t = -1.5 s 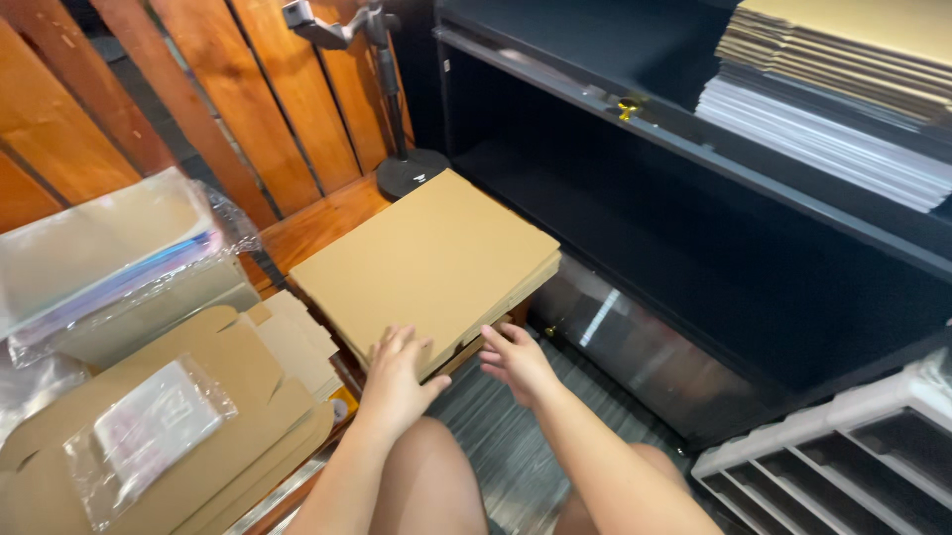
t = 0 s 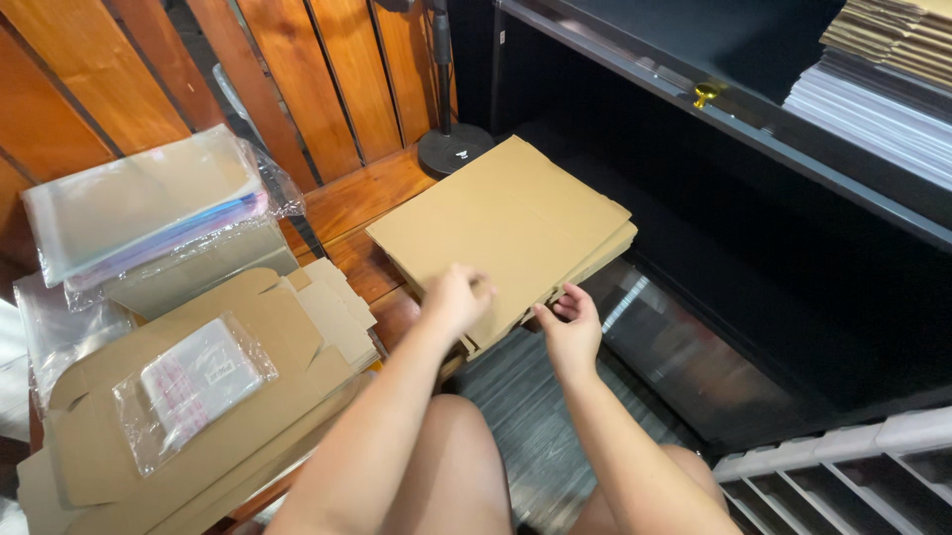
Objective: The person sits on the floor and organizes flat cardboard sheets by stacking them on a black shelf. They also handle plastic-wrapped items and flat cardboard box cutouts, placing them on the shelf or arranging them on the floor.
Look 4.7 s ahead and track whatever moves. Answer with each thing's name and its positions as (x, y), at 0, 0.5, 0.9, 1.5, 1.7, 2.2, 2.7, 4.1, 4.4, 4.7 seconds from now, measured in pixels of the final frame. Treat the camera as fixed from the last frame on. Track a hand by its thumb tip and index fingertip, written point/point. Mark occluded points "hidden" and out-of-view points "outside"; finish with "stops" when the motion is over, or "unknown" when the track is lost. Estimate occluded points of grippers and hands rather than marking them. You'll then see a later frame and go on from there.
flat brown cardboard sheet: (498, 238) (505, 229) (507, 231) (505, 233) (505, 232) (509, 234) (505, 222) outside outside outside
left hand: (490, 292)/(487, 284) (403, 230)/(385, 211) (405, 237)/(387, 218) (412, 263)/(401, 258) (436, 285)/(409, 271) (440, 305)/(408, 283) (424, 303)/(407, 284) outside outside outside
right hand: (535, 307)/(566, 287) (515, 320)/(539, 297) (510, 326)/(535, 302) (533, 328)/(571, 299) (557, 321)/(585, 301) (602, 315)/(604, 309) (609, 306)/(611, 294) outside outside outside

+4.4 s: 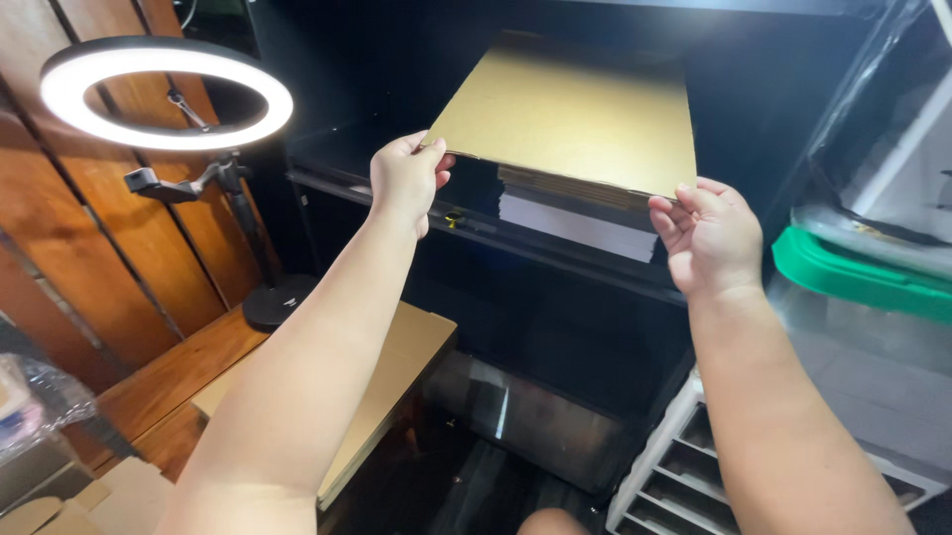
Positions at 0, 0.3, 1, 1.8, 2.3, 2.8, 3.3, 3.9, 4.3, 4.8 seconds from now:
flat brown cardboard sheet: (573, 111) (600, 116) (597, 138) (573, 158) stops
flat brown cardboard sheet: (357, 389) (357, 389) (357, 389) (357, 389) (357, 389) (357, 389) (357, 389) (326, 376) (335, 374) (334, 374)
left hand: (441, 140)/(432, 135) (469, 142)/(462, 137) (480, 148)/(472, 147) (343, 376)/(332, 365) (304, 467)/(294, 450) (302, 475)/(297, 458) (299, 476)/(300, 458) (279, 407)/(272, 400) (190, 380)/(201, 390) (194, 405)/(197, 396)
right hand: (682, 185)/(688, 182) (684, 184)/(696, 182) (681, 181)/(689, 192) (555, 306)/(559, 308) (428, 411)/(431, 409) (344, 455)/(365, 477) (327, 457)/(347, 474) stops

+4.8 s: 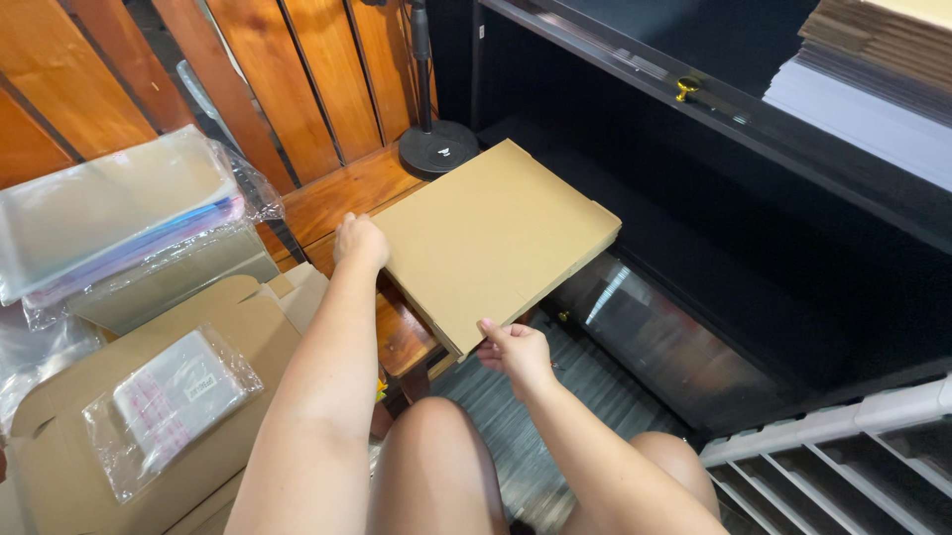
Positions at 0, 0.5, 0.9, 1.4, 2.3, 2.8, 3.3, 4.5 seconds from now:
flat brown cardboard sheet: (494, 238) (493, 244) (501, 243) (516, 250) (504, 250) (487, 184) (649, 24) (949, 8)
left hand: (366, 231)/(367, 223) (369, 257)/(369, 253) (403, 290)/(385, 280) (434, 317)/(432, 306) (415, 317)/(400, 289) (373, 300)/(347, 254) (515, 163)/(466, 98) outside
right hand: (482, 320)/(489, 340) (508, 339)/(528, 343) (557, 330)/(565, 329) (613, 327)/(613, 316) (609, 317)/(608, 301) (672, 236)/(656, 217) outside outside

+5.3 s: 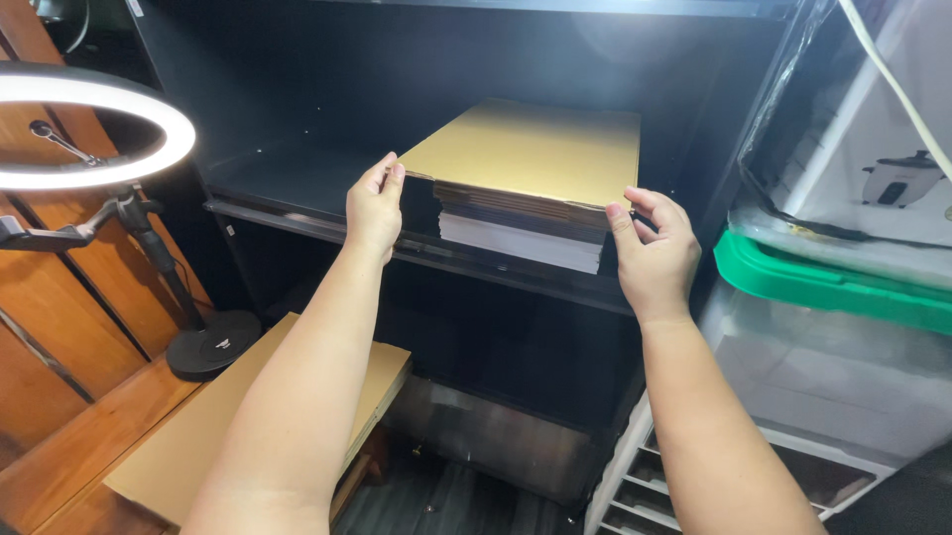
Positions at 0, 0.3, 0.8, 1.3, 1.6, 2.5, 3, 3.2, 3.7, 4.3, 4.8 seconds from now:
left hand: (399, 162)/(394, 154) (410, 157)/(402, 150) (412, 165)/(399, 151) (381, 219)/(363, 201) (289, 436)/(278, 420) outside/(253, 534) outside outside outside/(232, 519) (119, 491)/(120, 468) (132, 510)/(121, 486)
right hand: (612, 205)/(629, 191) (618, 197)/(632, 188) (617, 200)/(636, 192) (622, 248)/(629, 234) (504, 356)/(504, 353) outside/(297, 510) outside/(290, 522) outside/(292, 524) outside/(327, 508) outside/(315, 516) (332, 530)/(350, 500)

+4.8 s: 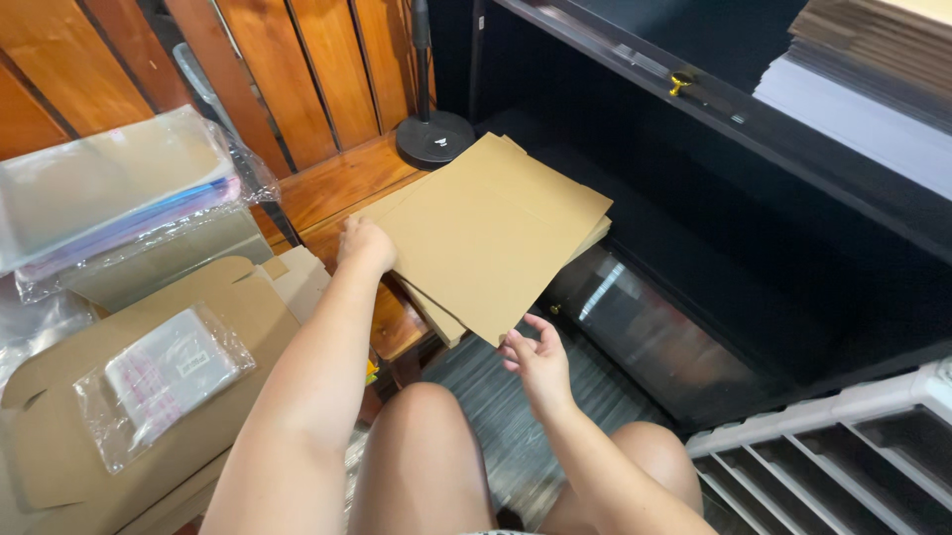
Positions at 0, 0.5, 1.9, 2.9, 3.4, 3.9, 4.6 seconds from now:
flat brown cardboard sheet: (491, 233) (498, 231) (489, 228) (600, 43) outside outside outside
left hand: (372, 245)/(364, 225) (419, 282)/(390, 270) (414, 299)/(377, 277) (464, 196)/(397, 144) (721, 32)/outside outside outside
right hand: (510, 332)/(525, 316) (544, 324)/(575, 304) (579, 292)/(593, 268) (816, 138)/(818, 92) outside outside outside

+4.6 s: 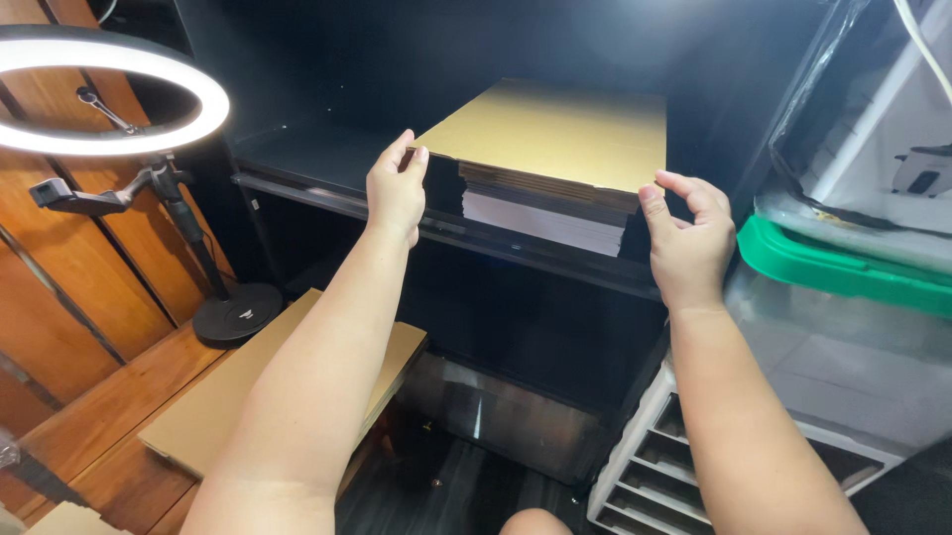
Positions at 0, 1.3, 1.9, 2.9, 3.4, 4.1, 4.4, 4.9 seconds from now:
left hand: (422, 148)/(408, 132) (413, 244)/(397, 225) (279, 508)/(269, 484) (293, 509)/(275, 486) (300, 513)/(277, 486) (235, 442)/(227, 443) (198, 429)/(175, 416) (210, 434)/(179, 426)
right hand: (646, 187)/(663, 172) (658, 272)/(683, 248) (481, 407)/(481, 398) (313, 498)/(311, 467) (315, 507)/(311, 467) (323, 481)/(329, 459) (329, 493)/(369, 447) (329, 493)/(362, 451)

